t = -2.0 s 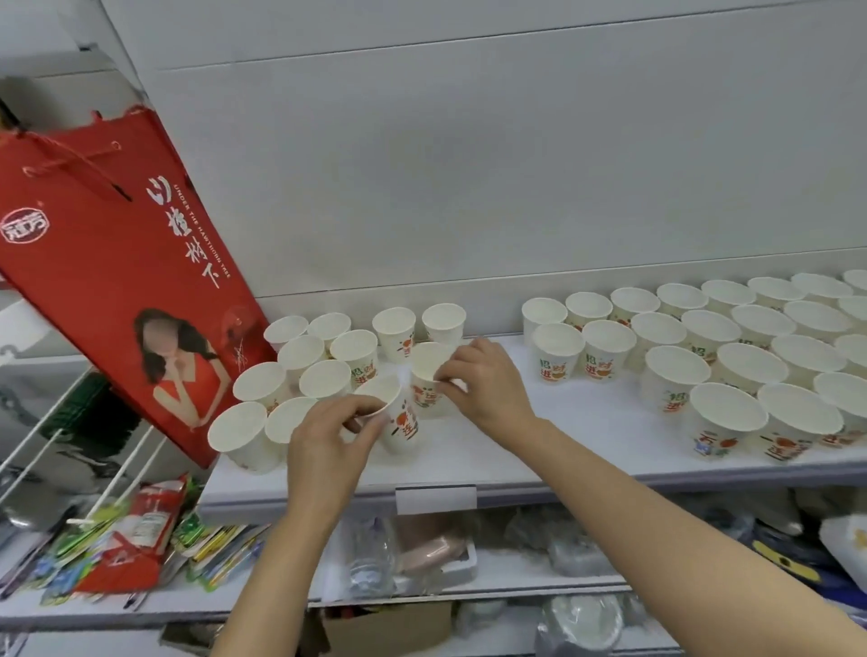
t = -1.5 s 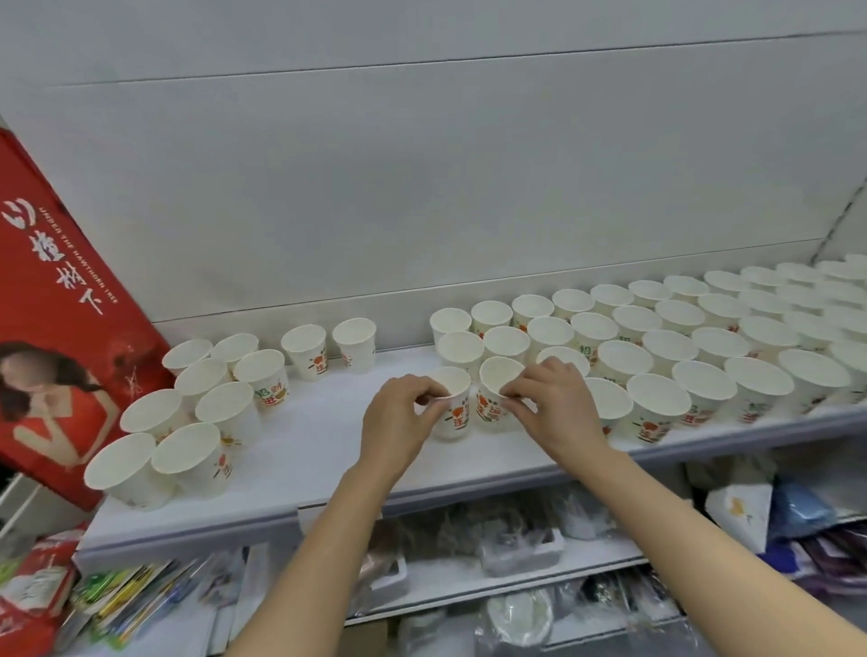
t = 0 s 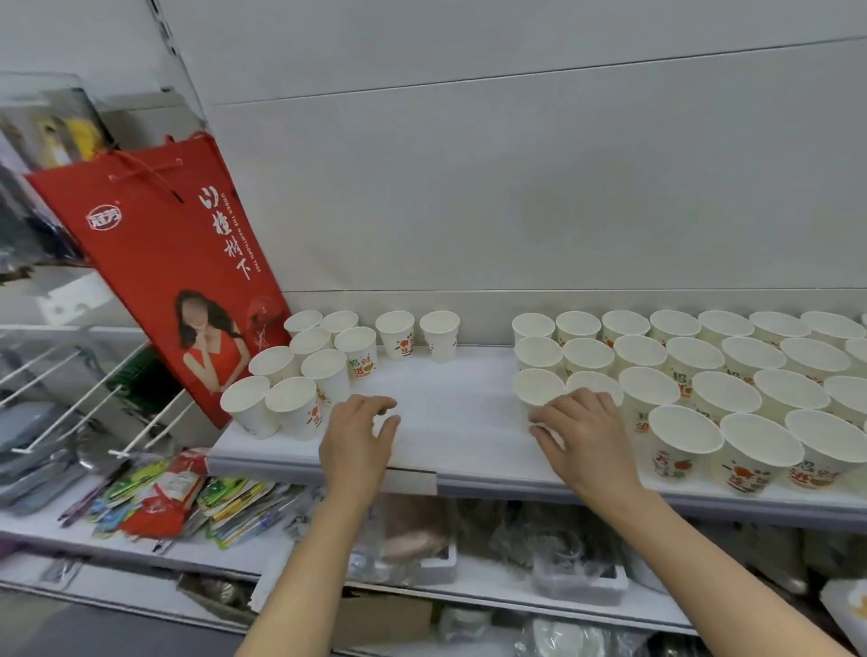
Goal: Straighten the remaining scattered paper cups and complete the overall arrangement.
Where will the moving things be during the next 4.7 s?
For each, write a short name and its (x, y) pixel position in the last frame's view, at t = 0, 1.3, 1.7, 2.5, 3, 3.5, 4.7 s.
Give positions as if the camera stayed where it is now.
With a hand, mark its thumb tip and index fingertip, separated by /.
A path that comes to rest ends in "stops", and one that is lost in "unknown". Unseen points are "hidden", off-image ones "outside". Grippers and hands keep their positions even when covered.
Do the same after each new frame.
white printed paper cup: (295, 406) (392, 412) (523, 431) (548, 443) (546, 439) (552, 442) (523, 422)
white printed paper cup: (328, 375) (443, 408) (604, 439) (612, 454) (613, 452) (619, 455) hidden
left hand: (397, 414)/(394, 401) (373, 409)/(366, 412) (517, 435)/(507, 426) (570, 458)/(554, 434) (553, 449)/(549, 439) (552, 454)/(547, 445) (398, 338)/(399, 331)
right hand: (536, 422)/(538, 419) (449, 418)/(450, 409) (603, 444)/(603, 437) (584, 450)/(598, 438) (597, 451)/(602, 435) (600, 453)/(607, 440) (474, 329)/(455, 322)

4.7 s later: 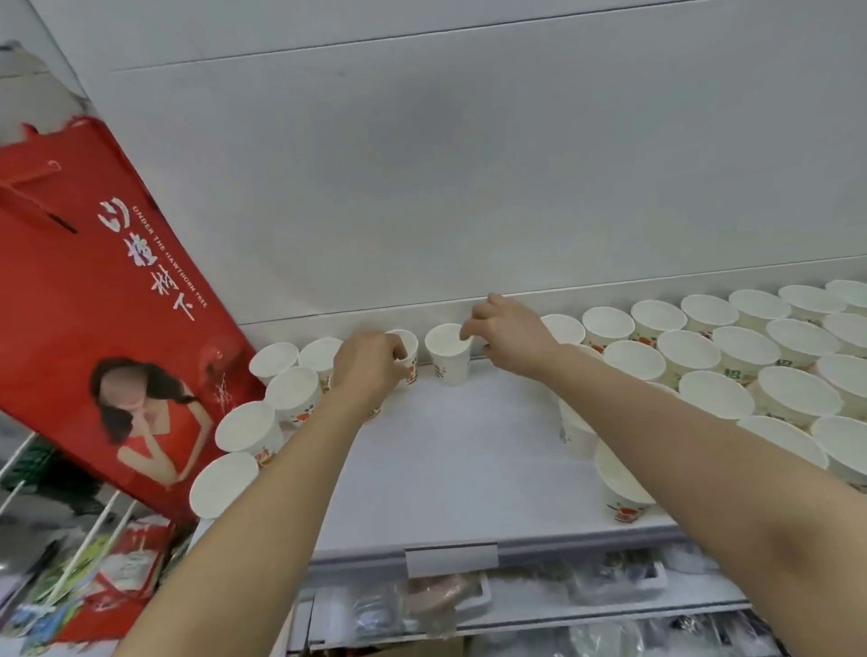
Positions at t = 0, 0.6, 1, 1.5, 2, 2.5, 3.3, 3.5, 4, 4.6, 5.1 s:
white printed paper cup: (402, 356) (455, 356) (464, 355) (469, 353) (464, 343) stops
white printed paper cup: (450, 351) (497, 348) (503, 348) (508, 348) (512, 340) stops
white printed paper cup: (297, 397) (297, 397) (297, 397) (297, 397) (305, 395) (318, 388) (457, 388) (457, 390) (470, 387) stops
white printed paper cup: (356, 386) (356, 386) (356, 386) (356, 386) (356, 386) (366, 384) (514, 386) (515, 387) (518, 383) stops
white printed paper cup: (224, 488) (224, 488) (224, 488) (224, 488) (224, 488) (224, 488) (224, 488) (224, 488) (224, 488) (235, 485) (198, 509)
left hand: (402, 365)/(401, 357) (449, 361)/(449, 353) (465, 355)/(467, 350) (470, 357)/(466, 342) (308, 395)/(291, 380) (313, 393)/(314, 392) (452, 407)/(456, 382) (454, 396)/(455, 394) (472, 405)/(470, 383) (269, 494)/(193, 454) (218, 509)/(167, 472)
right hand: (493, 344)/(469, 337) (506, 364)/(508, 355) (518, 347)/(515, 346) (511, 347)/(511, 342) (411, 393)/(408, 383) (374, 400)/(375, 394) (530, 402)/(526, 389) (540, 392)/(531, 393) (529, 399)/(528, 388) (357, 461)/(356, 438) (239, 467)/(254, 393)

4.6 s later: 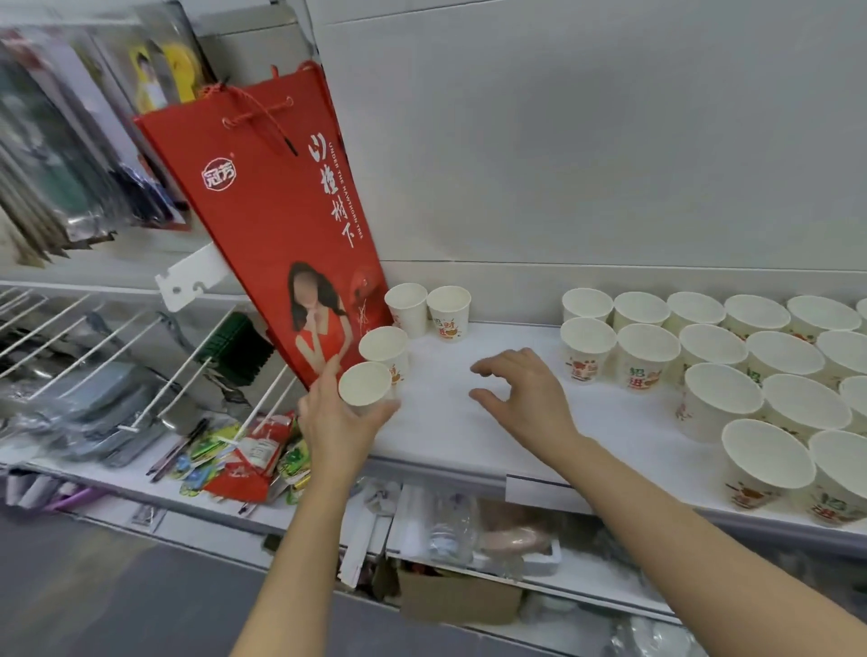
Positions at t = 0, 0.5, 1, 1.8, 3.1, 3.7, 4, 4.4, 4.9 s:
white printed paper cup: (366, 390) (337, 400) (377, 392) (362, 402) (537, 391) (564, 411) (575, 400) (590, 395) (590, 385)
white printed paper cup: (386, 354) (380, 350) (356, 351) (414, 372) (612, 407) (631, 410) (647, 406) (657, 406) (663, 394)
left hand: (395, 400)/(341, 355) (358, 401)/(322, 364) (408, 395)/(366, 364) (395, 404)/(347, 372) (566, 408)/(530, 351) (550, 425)/(554, 392) (573, 404)/(570, 395) (590, 401)/(586, 387) (413, 324)/(409, 306)
right hand: (473, 390)/(475, 369) (371, 376)/(388, 319) (422, 383)/(419, 327) (426, 386)/(436, 380) (598, 423)/(601, 364) (644, 429)/(640, 412) (668, 402)/(662, 406) (677, 403)/(664, 404) (571, 383)/(570, 380)

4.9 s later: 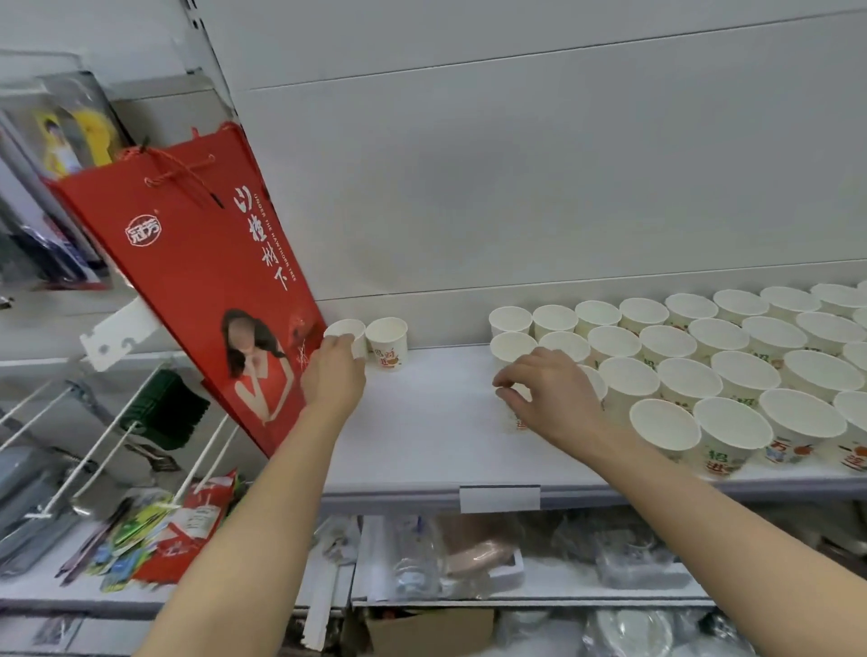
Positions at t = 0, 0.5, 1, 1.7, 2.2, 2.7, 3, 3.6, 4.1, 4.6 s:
white printed paper cup: (347, 337) (341, 359) (346, 376) (482, 441) (520, 436) (525, 438) (529, 438) (526, 437) (528, 438) (593, 438)
white printed paper cup: (389, 341) (389, 341) (391, 353) (556, 434) (595, 444) (593, 441) (596, 449) stops
left hand: (355, 356)/(349, 340) (335, 360)/(342, 351) (345, 388)/(346, 384) (486, 445)/(488, 443) (533, 445)/(526, 440) (519, 461)/(524, 432) (531, 446)/(533, 443) (527, 443)/(530, 441) (542, 441)/(535, 422) (612, 443)/(601, 439)
right hand: (503, 389)/(502, 386) (410, 363)/(402, 344) (399, 358)/(396, 358) (570, 433)/(565, 420) (604, 452)/(598, 444) (613, 452)/(601, 446) (617, 449)/(607, 440) (613, 448)/(609, 446) (651, 447)/(645, 435) (717, 455)/(713, 438)

